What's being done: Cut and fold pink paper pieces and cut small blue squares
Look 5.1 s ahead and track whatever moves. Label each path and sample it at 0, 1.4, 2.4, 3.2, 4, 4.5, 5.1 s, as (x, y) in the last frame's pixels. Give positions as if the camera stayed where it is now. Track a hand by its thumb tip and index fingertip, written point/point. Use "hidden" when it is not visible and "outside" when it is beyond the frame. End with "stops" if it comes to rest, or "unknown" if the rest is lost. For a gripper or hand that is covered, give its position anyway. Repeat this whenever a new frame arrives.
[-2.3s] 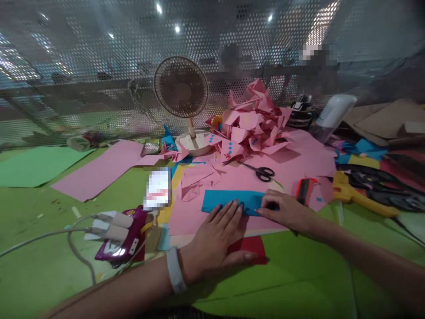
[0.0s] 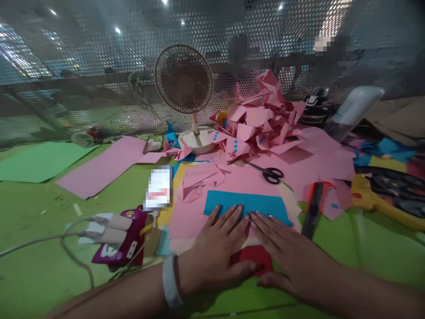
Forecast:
blue rectangular paper sheet: (246, 206) (244, 207) (236, 203) (250, 206) (226, 206) stops
left hand: (259, 273)/(254, 220) (232, 267)/(232, 215) (223, 221)/(219, 223) (240, 219)/(217, 221) (208, 222)/(189, 226) (213, 202)/(207, 201) unknown
right hand: (262, 284)/(249, 228) (290, 283)/(274, 228) (233, 219)/(242, 226) (286, 216)/(303, 221) (239, 218)/(257, 220) (236, 213)/(249, 215) (326, 210)/(304, 206)

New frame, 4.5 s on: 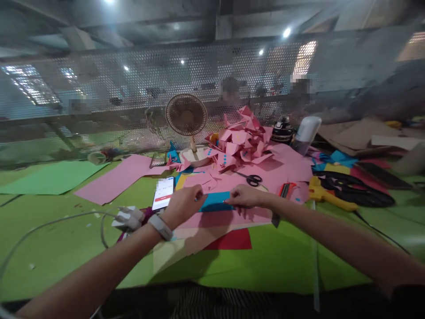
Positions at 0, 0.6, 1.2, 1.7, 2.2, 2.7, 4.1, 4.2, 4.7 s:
orange utility knife: (285, 192) (279, 204) (283, 194) (272, 203) (269, 205) (269, 205) (270, 206) stops
right hand: (224, 204)/(234, 207) (289, 201)/(275, 201) (289, 201)/(274, 195) (278, 210)/(262, 198) (272, 210)/(261, 198) (273, 211)/(262, 201) (281, 212)/(266, 202) stops

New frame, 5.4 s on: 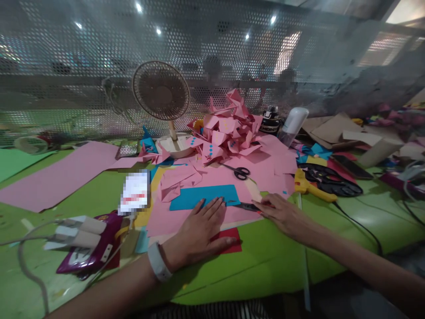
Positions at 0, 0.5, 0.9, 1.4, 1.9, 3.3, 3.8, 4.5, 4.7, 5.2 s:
orange utility knife: (256, 207) (250, 207) (248, 208) (245, 207) (243, 207) (241, 208) (237, 208) (234, 209) stops
right hand: (265, 213)/(250, 202) (259, 214)/(245, 203) (258, 214)/(244, 204) (252, 212)/(240, 202) (253, 214)/(239, 205) (250, 213)/(237, 204) (245, 213)/(233, 204) (243, 215)/(229, 207) stops

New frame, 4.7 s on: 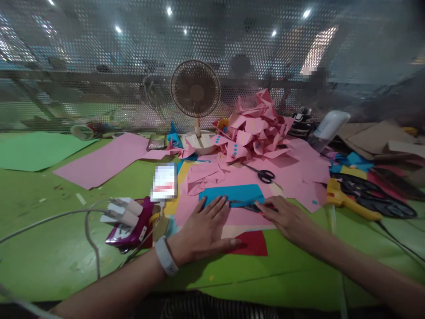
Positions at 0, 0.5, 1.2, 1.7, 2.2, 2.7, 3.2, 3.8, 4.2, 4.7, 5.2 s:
orange utility knife: (259, 209) (260, 210) (256, 212) (252, 212) (246, 214) (241, 214) (244, 212) (238, 212) (234, 213) (232, 216) (230, 216)
right hand: (270, 216)/(255, 206) (270, 214)/(254, 206) (267, 217)/(251, 208) (261, 216)/(246, 207) (256, 218)/(242, 209) (252, 218)/(239, 210) (256, 218)/(242, 209) (251, 217)/(236, 208) (248, 219)/(233, 209) stops

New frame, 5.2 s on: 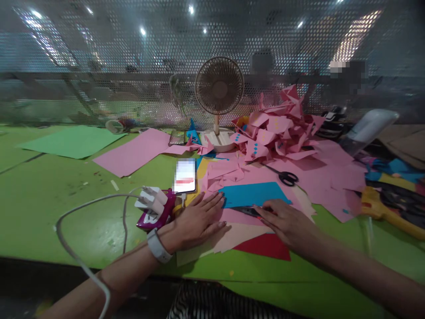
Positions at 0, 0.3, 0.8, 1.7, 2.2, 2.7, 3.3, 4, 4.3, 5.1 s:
blue rectangular paper sheet: (254, 195) (254, 195) (253, 195) (254, 200) (253, 200) (255, 200) (262, 199) (265, 197) (262, 196) (270, 166)
orange utility knife: (257, 212) (253, 212) (253, 212) (322, 193) (344, 205) stops
thin blue paper strip: hidden hidden hidden hidden hidden (255, 181) (266, 178) (298, 159) (304, 160) (349, 143)
right hand: (267, 220)/(253, 208) (262, 219)/(248, 208) (261, 217)/(245, 209) (316, 196)/(305, 187) (282, 211)/(285, 205) (288, 196)/(294, 200) (290, 183)/(296, 189) (311, 162)/(310, 167) (318, 161)/(315, 166) (365, 152)/(364, 157)

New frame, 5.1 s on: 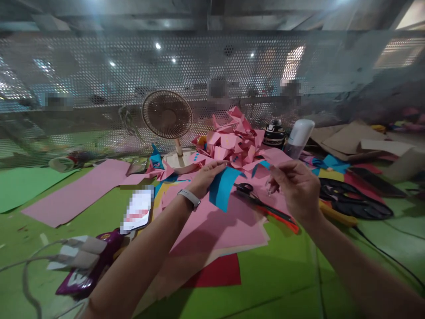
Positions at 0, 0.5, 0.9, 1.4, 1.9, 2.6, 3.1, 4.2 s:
blue rectangular paper sheet: (223, 186) (239, 184) (233, 190) stops
thin blue paper strip: (262, 163) (261, 168) (251, 180) (201, 187) (207, 210) (205, 208) (203, 208) (194, 207)
left hand: (230, 169)/(233, 167) (241, 179)/(244, 177) (238, 173)/(254, 190) (210, 192)/(216, 194) (214, 215)/(218, 207) (210, 211)/(214, 206) (209, 210)/(212, 204) (196, 198)/(200, 203)
right hand: (272, 170)/(275, 173) (270, 177)/(276, 179) (253, 185)/(257, 186) (236, 209)/(234, 206) (227, 229)/(217, 227) (227, 235)/(218, 236) (226, 237)/(217, 238) (251, 201)/(248, 196)

